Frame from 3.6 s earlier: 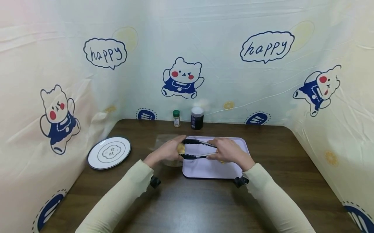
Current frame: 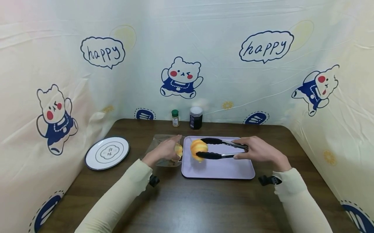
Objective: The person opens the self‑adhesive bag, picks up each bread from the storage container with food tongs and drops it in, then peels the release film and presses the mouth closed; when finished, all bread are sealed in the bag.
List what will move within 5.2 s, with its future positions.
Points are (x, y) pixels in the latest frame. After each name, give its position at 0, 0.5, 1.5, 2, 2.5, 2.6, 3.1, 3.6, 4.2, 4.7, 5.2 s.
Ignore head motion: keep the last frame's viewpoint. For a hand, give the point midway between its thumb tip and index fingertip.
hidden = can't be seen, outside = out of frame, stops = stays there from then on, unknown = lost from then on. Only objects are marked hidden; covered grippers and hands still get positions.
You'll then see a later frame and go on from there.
black-tipped metal tongs: (226, 150) (213, 149) (212, 145) (211, 146) (210, 144) (210, 144) (206, 147) (206, 144) stops
orange striped croissant: (199, 150) (188, 151) (188, 146) (188, 146) (188, 144) (188, 144) (187, 145) (187, 144) (186, 143) stops
right hand: (228, 151) (215, 150) (215, 146) (213, 147) (212, 145) (212, 145) (209, 148) (209, 146) stops

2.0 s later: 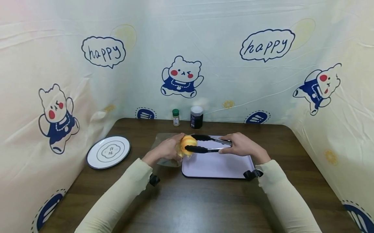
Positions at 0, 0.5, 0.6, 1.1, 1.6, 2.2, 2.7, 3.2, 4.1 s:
black-tipped metal tongs: (212, 145) (210, 144) (210, 144) (207, 146) (207, 144) (206, 145) (205, 144) (204, 144) (224, 139)
clear plastic bag: (164, 141) (164, 140) (164, 140) (165, 140) (164, 139) (164, 139) (164, 139) (167, 145) (173, 147)
left hand: (178, 147) (178, 146) (178, 145) (178, 144) (178, 145) (178, 143) (178, 143) (177, 141) (175, 140)
right hand: (214, 146) (212, 145) (212, 145) (210, 148) (210, 146) (209, 146) (208, 145) (207, 145) (226, 141)

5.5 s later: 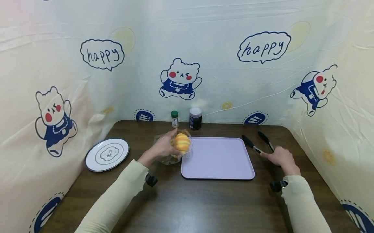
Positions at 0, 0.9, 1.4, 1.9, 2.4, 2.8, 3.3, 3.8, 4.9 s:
black-tipped metal tongs: (264, 149) (265, 153) (268, 155) stops
clear plastic bag: (174, 148) (175, 146) (179, 142) (181, 141) (183, 141) (183, 142) stops
orange striped croissant: (182, 142) (182, 137) (185, 135) (188, 134) (190, 135) (191, 135) (191, 134) stops
left hand: (173, 141) (173, 136) (176, 133) (178, 133) (181, 133) (182, 132) (182, 132) (180, 129) (176, 120)
right hand: (263, 157) (264, 150) (249, 141) (219, 142) (196, 147) (191, 149) (188, 149) (193, 144) (196, 136)

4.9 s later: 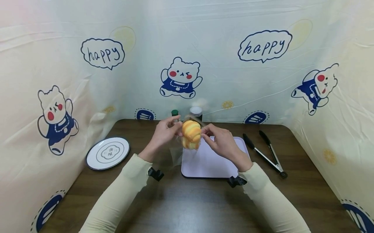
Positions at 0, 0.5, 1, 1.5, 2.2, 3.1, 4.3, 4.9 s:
clear plastic bag: (186, 141) (186, 142) (195, 134) (197, 131) (193, 130) (188, 126) (196, 130) (198, 131)
orange striped croissant: (192, 131) (191, 133) (193, 131) (197, 130) (193, 125) (188, 113) (198, 127) (200, 129)
pale yellow bread: (191, 143) (190, 145) (192, 141) (195, 140) (190, 137) (188, 128) (201, 140) (203, 142)
left hand: (176, 119) (176, 124) (172, 122) (178, 126) (173, 116) (165, 109) (176, 118) (180, 120)
right hand: (196, 135) (198, 135) (211, 128) (214, 125) (214, 121) (198, 158) (208, 124) (209, 124)

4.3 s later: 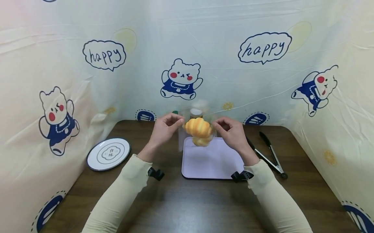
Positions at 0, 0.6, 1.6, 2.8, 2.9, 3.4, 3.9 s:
clear plastic bag: (197, 131) (199, 132) (195, 135) (191, 146) stops
orange striped croissant: (198, 127) (200, 130) (199, 132) (198, 139) stops
pale yellow bread: (202, 140) (204, 143) (191, 145) (188, 155) (189, 155) (185, 154) (185, 153)
left hand: (177, 119) (181, 121) (182, 116) (189, 122) stops
right hand: (208, 125) (209, 125) (212, 130) (189, 120) (189, 120) (189, 122) (192, 120)

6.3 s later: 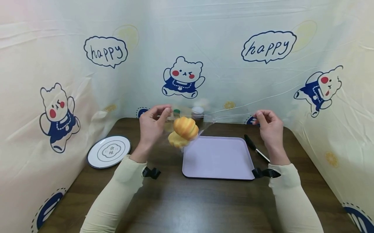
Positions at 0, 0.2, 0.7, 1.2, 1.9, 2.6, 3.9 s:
orange striped croissant: (186, 127) (183, 126) (185, 124) (189, 125) (176, 130) (177, 131) (183, 133)
pale yellow bread: (178, 139) (175, 138) (180, 139) (184, 139) (165, 138) (167, 140) (172, 141)
thin release film strip: (231, 115) (232, 117) (235, 117) (245, 116) (276, 157) (269, 165) hidden
right hand: (251, 112) (255, 114) (259, 116) (266, 114) (269, 135) (264, 148) (229, 137)

